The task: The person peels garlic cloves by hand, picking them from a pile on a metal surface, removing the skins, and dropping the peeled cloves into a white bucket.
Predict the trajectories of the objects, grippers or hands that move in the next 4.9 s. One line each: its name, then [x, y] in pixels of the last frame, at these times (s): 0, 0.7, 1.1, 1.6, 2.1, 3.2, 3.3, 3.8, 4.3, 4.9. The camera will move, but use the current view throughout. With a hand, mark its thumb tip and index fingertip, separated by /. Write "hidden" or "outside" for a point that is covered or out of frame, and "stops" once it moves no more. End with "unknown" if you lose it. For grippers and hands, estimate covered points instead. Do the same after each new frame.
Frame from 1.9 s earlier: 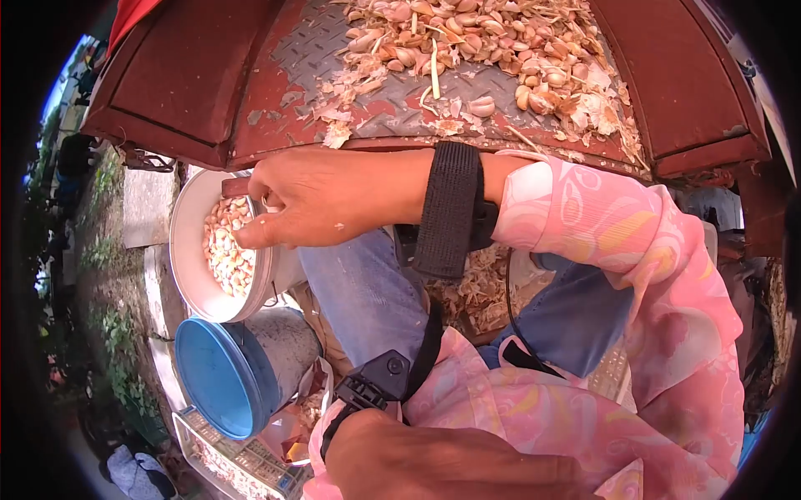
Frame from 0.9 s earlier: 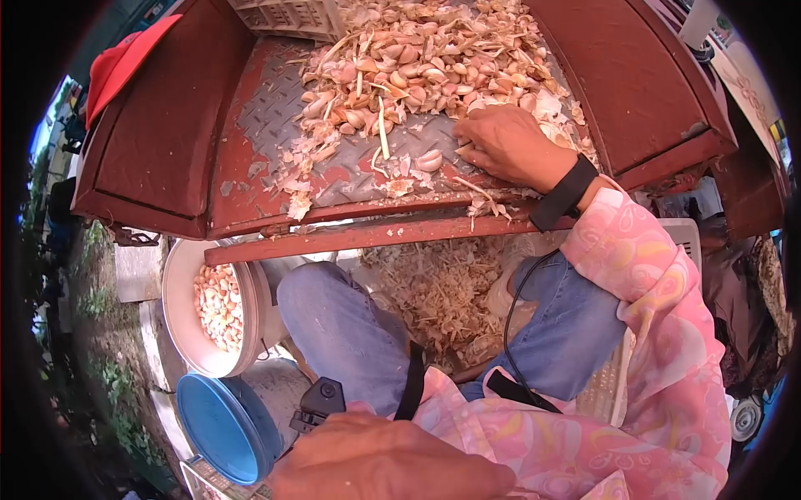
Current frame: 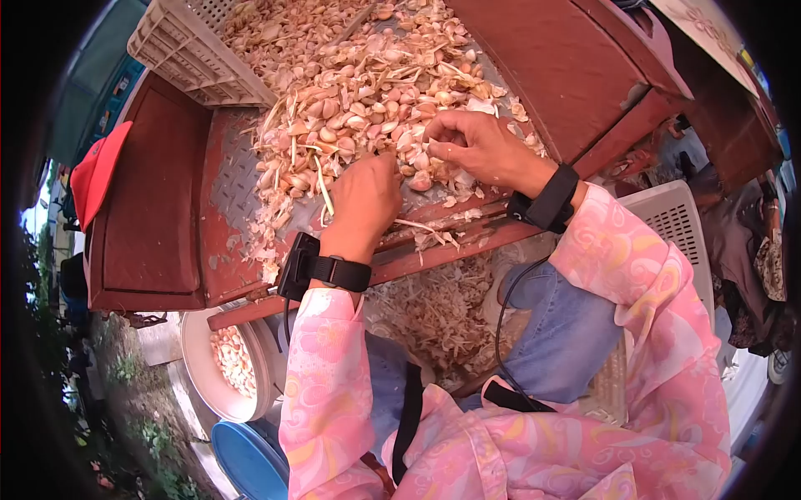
pinkish garlic clove: [368, 209] [368, 209] [368, 209] [368, 209] [363, 216] [371, 268] [365, 265] [386, 307] hidden hidden
left hand: [392, 173]/[388, 173] outside outside [212, 372]/[199, 370] [364, 232]/[347, 221] [358, 269]/[353, 237] [355, 273]/[349, 240] [345, 284]/[377, 271] [184, 358]/[184, 353] [344, 267]/[367, 260]
right hand: [432, 147]/[433, 140] [363, 265]/[364, 258] [245, 305]/[232, 294] [383, 161]/[374, 156] [361, 220]/[362, 208] [360, 259]/[370, 248] [356, 258]/[371, 249] [362, 297]/[362, 269] [397, 170]/[393, 165] [437, 107]/[416, 86]

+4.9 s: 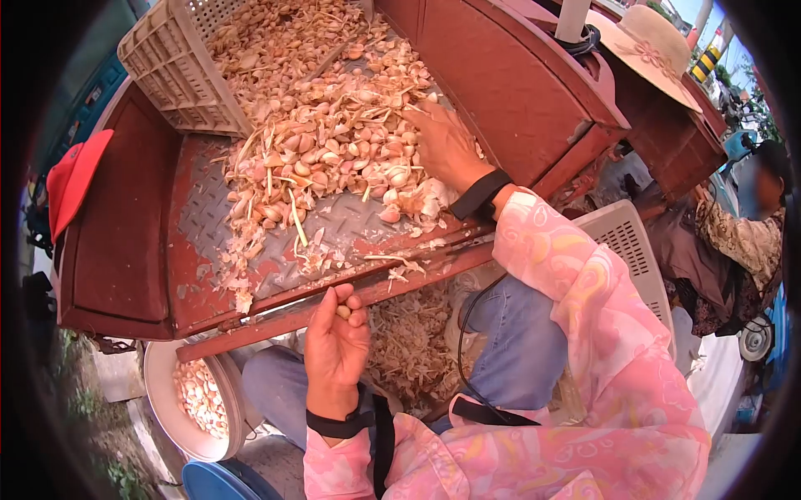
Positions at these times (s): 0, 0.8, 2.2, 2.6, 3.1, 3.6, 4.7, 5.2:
small tan garlic clove: [343, 311] [328, 249] hidden hidden hidden hidden hidden hidden
brown-skinned garlic clove: hidden hidden hidden hidden [321, 295] [332, 290] hidden [330, 231]
left hand: [324, 293]/[345, 285] [314, 255]/[322, 243] outside outside [314, 294]/[305, 276] [315, 285]/[337, 263] [310, 254]/[327, 240] [312, 232]/[332, 217]
right hand: [408, 146]/[390, 126] [327, 238]/[329, 243] [324, 286]/[338, 280] [328, 292]/[339, 284] [329, 287]/[339, 278] [345, 274]/[353, 260] [322, 246]/[336, 254] [327, 216]/[334, 234]

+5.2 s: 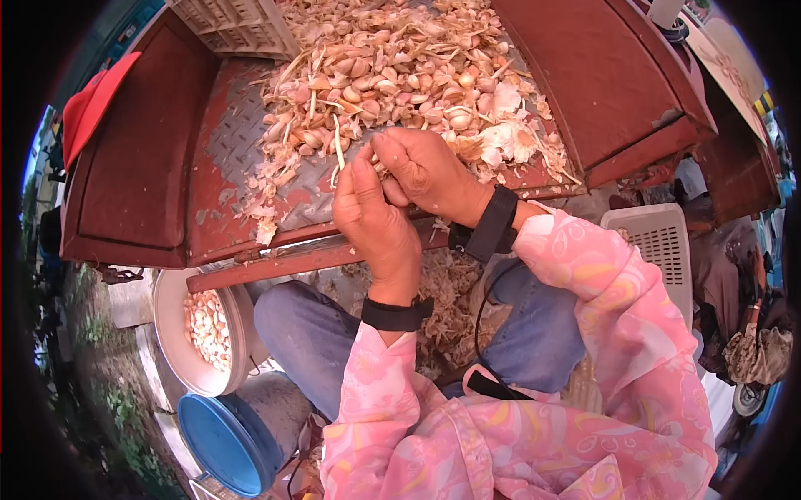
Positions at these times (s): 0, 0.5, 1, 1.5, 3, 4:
brown-skinned garlic clove: [378, 164] [379, 163] [380, 163] [380, 162] [222, 325] hidden
left hand: [356, 161]/[382, 148] [363, 146]/[382, 151] [368, 150]/[373, 162] [357, 151]/[369, 151] [208, 328]/[223, 327] [386, 161]/[403, 167]
right hand: [377, 145]/[381, 167] [382, 131]/[393, 155] [374, 142]/[384, 148] [380, 120]/[388, 144] [428, 328]/[415, 308] [405, 182]/[397, 163]

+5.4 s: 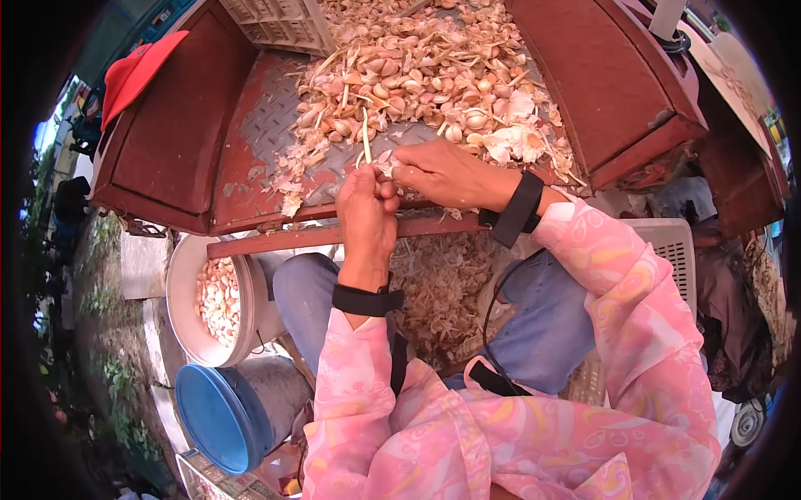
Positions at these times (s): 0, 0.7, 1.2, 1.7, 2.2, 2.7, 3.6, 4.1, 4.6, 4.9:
orange-pink garlic clove: hidden hidden hidden hidden [482, 159] [463, 167] hidden hidden hidden hidden
small white garlic clove: hidden hidden hidden hidden hidden hidden hidden hidden [373, 182] [372, 202]
left hand: [362, 163]/[374, 166] [205, 355]/[207, 349] [425, 165]/[440, 161] [176, 262]/[176, 255] [457, 167]/[457, 146] [459, 169]/[461, 159] outside [187, 283]/[179, 269] [374, 189]/[374, 172] [364, 208]/[384, 189]
right hand: [398, 171]/[410, 172] [470, 148]/[467, 140] [433, 164]/[432, 164] [512, 148]/[506, 138] [494, 133]/[499, 134] [493, 134]/[487, 124] [417, 162]/[410, 151] [417, 157]/[411, 147] [386, 186]/[386, 167] [402, 178]/[396, 160]

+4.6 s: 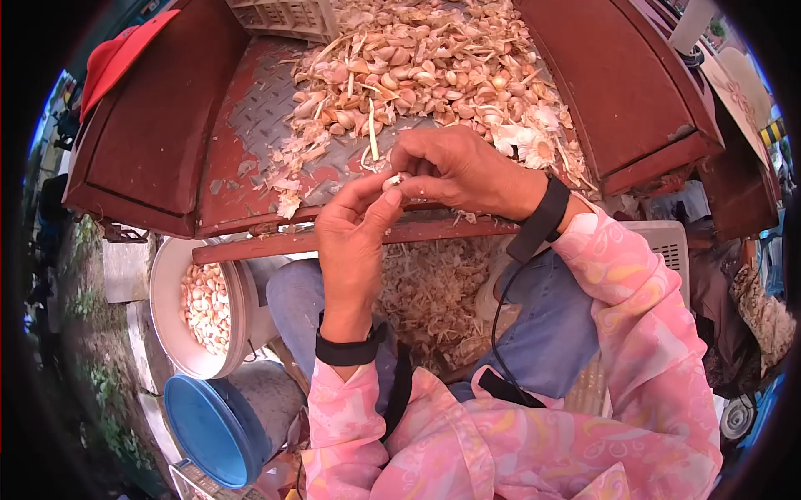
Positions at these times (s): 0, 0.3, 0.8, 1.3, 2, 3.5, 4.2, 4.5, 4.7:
small white garlic clove: [392, 182] [399, 207] hidden hidden hidden hidden hidden hidden hidden
plump pale garlic clove: hidden hidden hidden hidden hidden [424, 161] [410, 160] [375, 191] [493, 357]
left hand: [393, 190]/[390, 171] [391, 214]/[411, 192] outside outside [374, 231]/[391, 218] [185, 352]/[187, 342] [407, 167]/[405, 153] [356, 193]/[364, 174] [455, 355]/[500, 309]
right hand: [407, 188]/[408, 167] [427, 179]/[419, 159] [451, 160]/[451, 149] [450, 151]/[446, 138] [416, 249]/[405, 231] [459, 130]/[453, 115] [424, 167]/[421, 149] [418, 171]/[402, 152] [412, 147]/[406, 136]

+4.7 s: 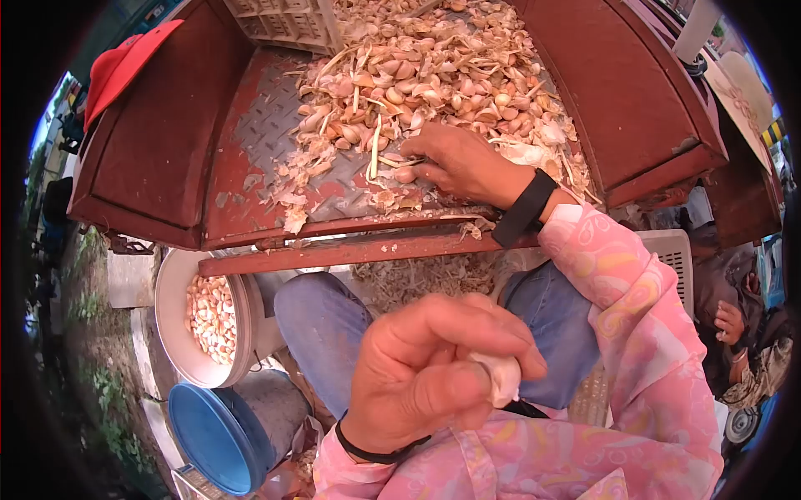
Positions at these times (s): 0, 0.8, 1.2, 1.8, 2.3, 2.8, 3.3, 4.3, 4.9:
plump pale garlic clove: [497, 379] [208, 339] [163, 322] hidden hidden hidden hidden hidden hidden
left hand: [461, 383]/[504, 339] outside [157, 338]/[151, 320] [389, 219]/[391, 205] outside outside outside [411, 265]/[414, 234] outside
right hand: [418, 164]/[412, 152] [398, 196]/[394, 183] [406, 197]/[407, 180] [402, 221]/[402, 205] [424, 146]/[416, 134] [434, 141]/[430, 132] [422, 155]/[425, 142] [442, 250]/[458, 229] [484, 143]/[483, 136]

